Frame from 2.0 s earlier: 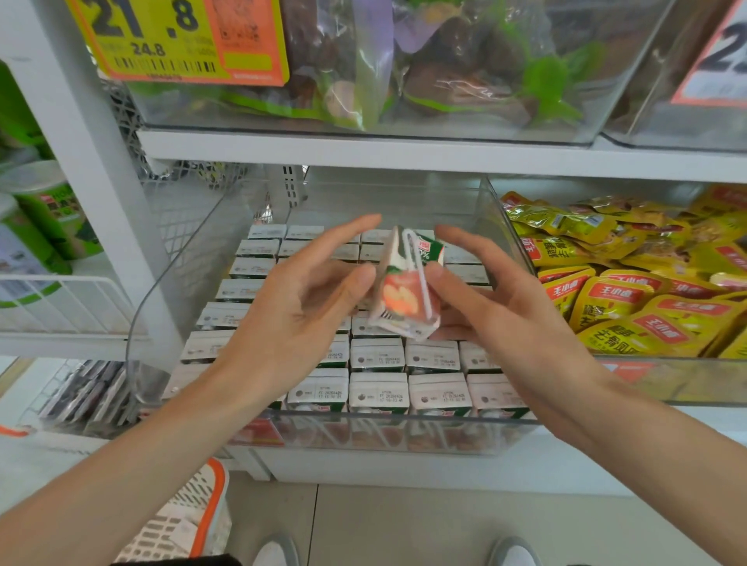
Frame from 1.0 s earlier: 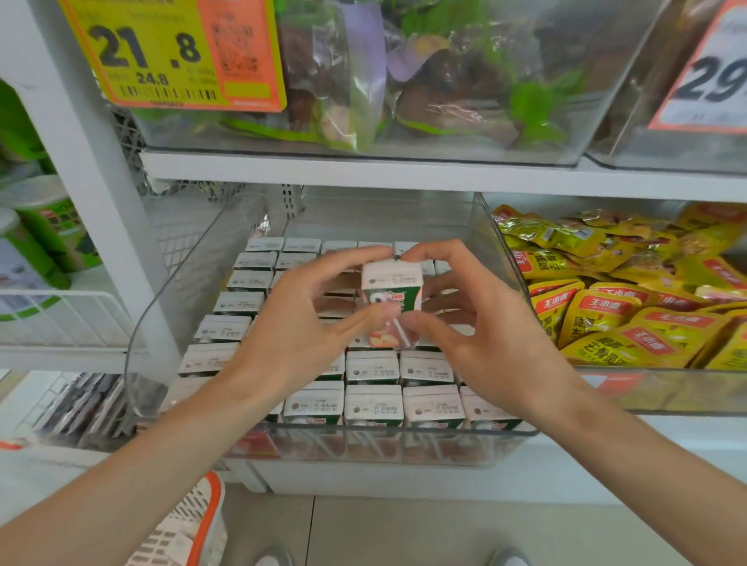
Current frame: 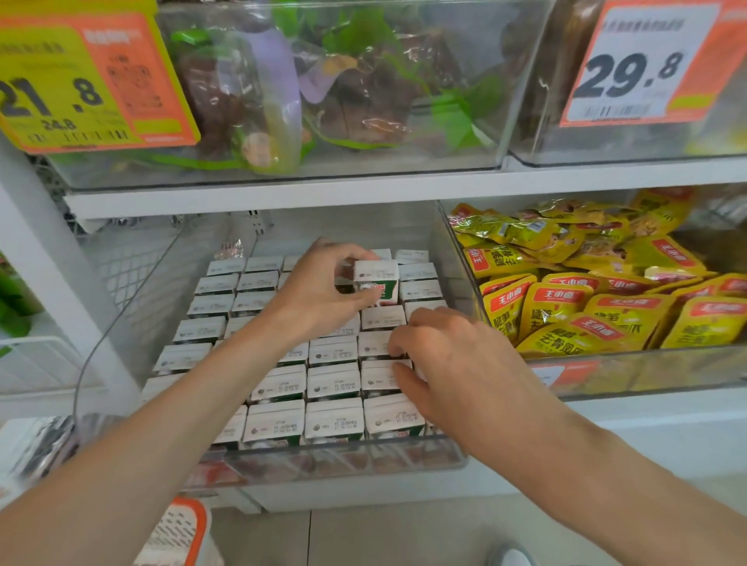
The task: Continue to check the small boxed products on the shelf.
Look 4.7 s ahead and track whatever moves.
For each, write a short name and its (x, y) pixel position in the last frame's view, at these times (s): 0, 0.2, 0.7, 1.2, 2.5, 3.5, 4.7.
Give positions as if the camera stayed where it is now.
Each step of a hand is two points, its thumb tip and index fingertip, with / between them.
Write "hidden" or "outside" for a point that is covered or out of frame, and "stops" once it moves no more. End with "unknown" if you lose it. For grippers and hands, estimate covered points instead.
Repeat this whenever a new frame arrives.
small apple juice carton: (420, 289) (420, 289) (420, 289) (420, 289) (426, 290) (332, 290) (328, 327)
left hand: (378, 292)/(377, 263) (381, 301)/(384, 274) (375, 292)/(379, 275) (381, 291)/(373, 270) (427, 299)/(425, 279) (334, 272)/(302, 237) (300, 293)/(346, 305)
right hand: (394, 348)/(386, 341) (396, 350)/(389, 348) (401, 355)/(393, 354) (403, 358)/(395, 360) (422, 405)/(415, 382) (357, 335)/(381, 260) (357, 332)/(354, 322)

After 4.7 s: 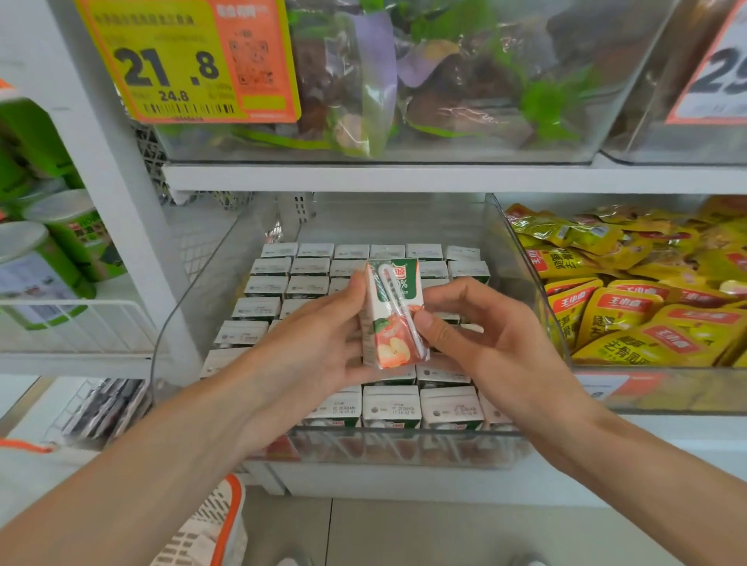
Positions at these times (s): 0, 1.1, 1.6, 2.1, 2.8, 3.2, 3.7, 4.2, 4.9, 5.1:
small apple juice carton: (394, 313) (395, 308) (397, 303) (400, 304) (396, 307) (393, 303) (404, 307) (414, 284) (420, 290) (405, 304)
left hand: (370, 277)/(410, 294) (394, 305)/(384, 294) (377, 302)/(382, 279) (380, 312)/(384, 286) (394, 302)/(399, 285) (406, 329)/(387, 280) (413, 350)/(391, 281) (412, 308)/(403, 263) (382, 281)/(396, 271) (382, 283)/(397, 266)
right hand: (421, 321)/(417, 311) (420, 319)/(414, 314) (419, 317)/(429, 295) (423, 313)/(422, 300) (407, 326)/(407, 294) (394, 351)/(398, 304) (405, 344)/(408, 292) (422, 298)/(434, 243) (438, 277)/(401, 309) (416, 298)/(414, 282)

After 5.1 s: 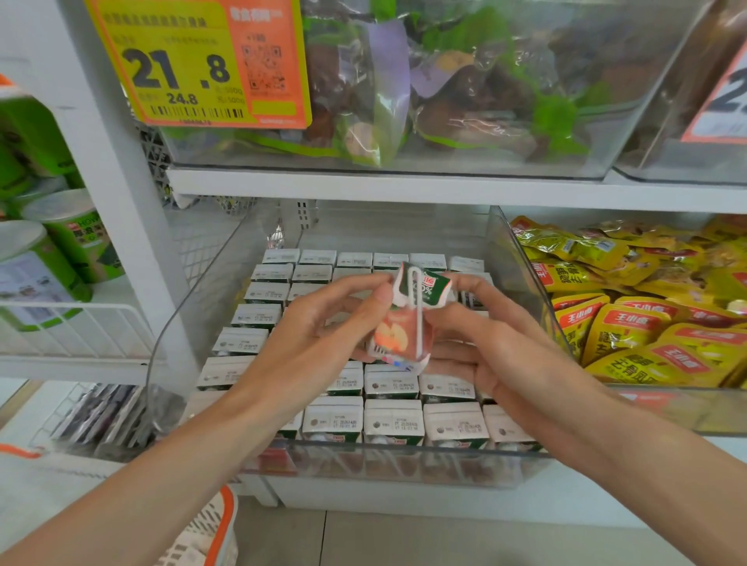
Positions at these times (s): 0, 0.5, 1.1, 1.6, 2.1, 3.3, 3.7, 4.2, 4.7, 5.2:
small apple juice carton: (410, 316) (455, 288) (482, 280) (475, 296) stops
small apple juice carton: (476, 279) hidden hidden hidden (468, 279) (470, 278) (470, 259) (432, 298) (389, 323) (395, 321)
left hand: (389, 295)/(403, 277) (424, 336)/(411, 280) (397, 342)/(416, 316) (394, 342)/(415, 317) (395, 341)/(415, 316) (379, 331)/(400, 311) (380, 331)/(400, 311) (420, 337)/(417, 267) (379, 319)/(392, 304) (371, 313)/(393, 298)
right hand: (421, 311)/(419, 293) (436, 285)/(433, 253) (481, 285)/(464, 255) (468, 292)/(474, 303) (468, 286)/(457, 265) (463, 290)/(453, 259) (468, 274)/(449, 243) (432, 304)/(423, 246) (408, 328)/(421, 302) (414, 329)/(420, 312)

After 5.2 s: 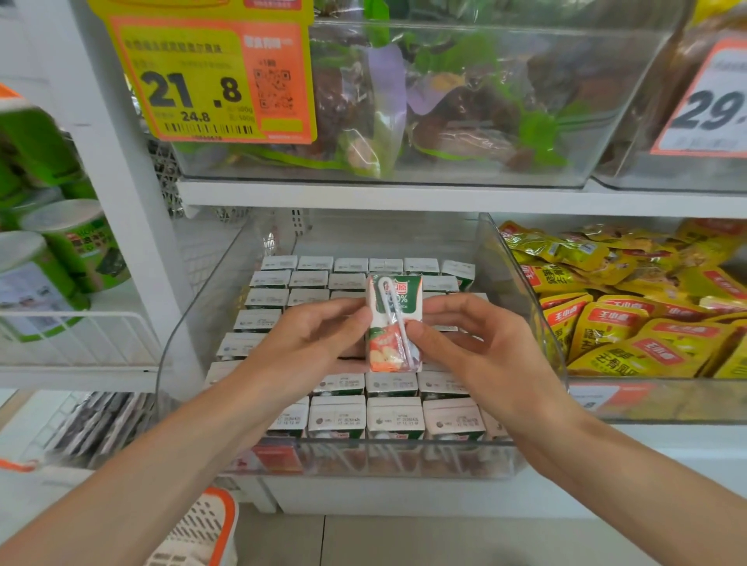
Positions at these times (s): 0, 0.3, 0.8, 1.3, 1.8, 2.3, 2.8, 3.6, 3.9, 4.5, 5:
small apple juice carton: (394, 322) (393, 319) (388, 322) (385, 316) (386, 318) (372, 314) (393, 317) (391, 315) (391, 308) (392, 305) (401, 299)
left hand: (371, 315)/(391, 301) (374, 315)/(389, 294) (381, 312)/(392, 295) (371, 320)/(370, 286) (374, 322)/(379, 295) (354, 316)/(376, 300) (374, 317)/(386, 289) (381, 322)/(381, 296) (391, 341)/(382, 283) (398, 337)/(375, 286) (415, 345)/(405, 263)
right hand: (413, 330)/(417, 314) (416, 317)/(401, 321) (391, 336)/(396, 312) (404, 328)/(402, 313) (401, 329)/(396, 312) (415, 323)/(398, 314) (409, 325)/(411, 302) (404, 322)/(397, 299) (394, 347)/(394, 304) (398, 332)/(395, 283) (420, 290)/(390, 310)

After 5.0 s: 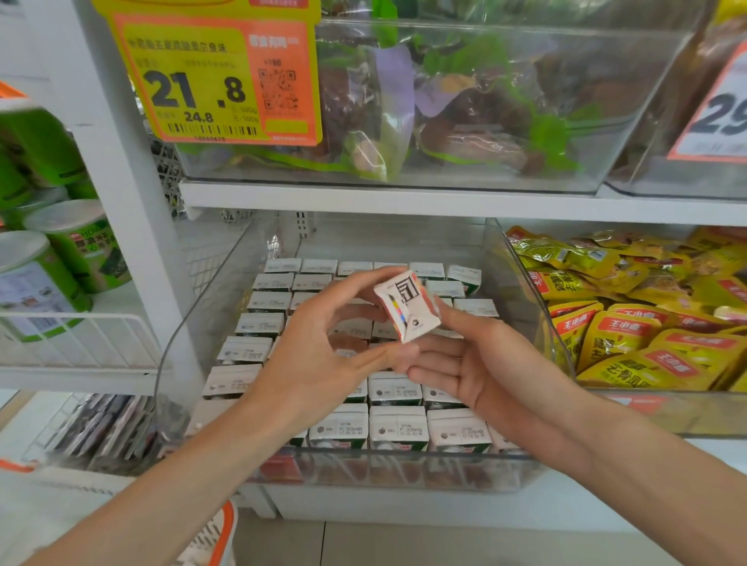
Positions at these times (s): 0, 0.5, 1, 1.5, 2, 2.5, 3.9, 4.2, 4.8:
small apple juice carton: (406, 306) (398, 307) (450, 271) (475, 259) (477, 259) (483, 257) (462, 284) stops
small orange juice carton: (446, 288) (446, 288) (444, 288) (443, 288) (440, 283) (431, 265) (351, 293) (329, 301) (357, 323)
left hand: (421, 354)/(411, 268) (403, 353)/(405, 272) (397, 321)/(409, 263) (434, 288)/(436, 271) (433, 287)/(432, 273) (412, 270)/(413, 248) (326, 279)/(332, 255) (295, 270)/(302, 253) (330, 288)/(335, 279)
right hand: (425, 296)/(395, 316) (430, 285)/(409, 306) (429, 286)/(440, 233) (475, 277)/(462, 232) (475, 272)/(465, 230) (464, 275)/(475, 226) (483, 281)/(441, 272) (428, 287)/(407, 269) (377, 332)/(375, 306)

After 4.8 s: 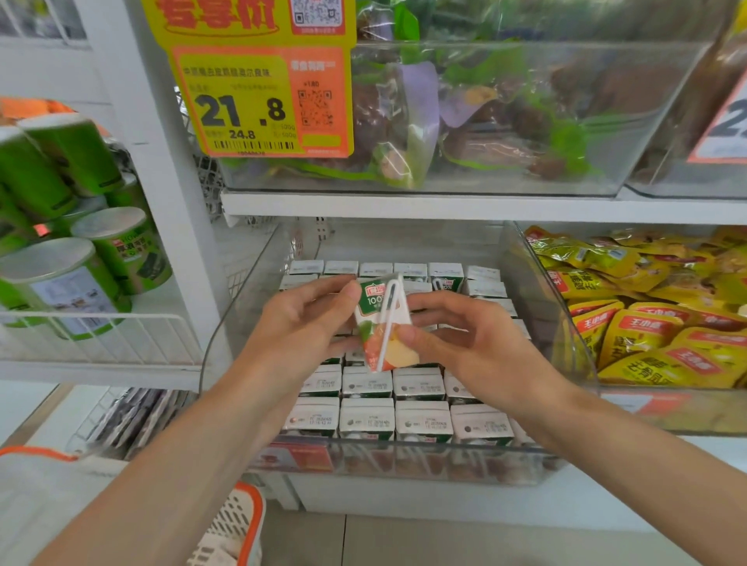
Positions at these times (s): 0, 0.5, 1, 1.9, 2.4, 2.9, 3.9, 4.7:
small orange juice carton: (384, 322) (390, 318) (396, 317) (394, 312) (398, 311) (393, 323) (394, 298) (407, 308)
left hand: (358, 290)/(360, 280) (377, 306)/(374, 278) (393, 305)/(384, 289) (386, 316)/(381, 289) (380, 316)/(375, 296) (394, 323)/(390, 291) (415, 337)/(384, 278) (415, 330)/(391, 242)
right hand: (402, 331)/(399, 306) (404, 332)/(400, 319) (398, 335)/(404, 299) (403, 321)/(408, 304) (418, 317)/(415, 299) (401, 326)/(400, 304) (403, 315)/(404, 281) (428, 283)/(423, 272)

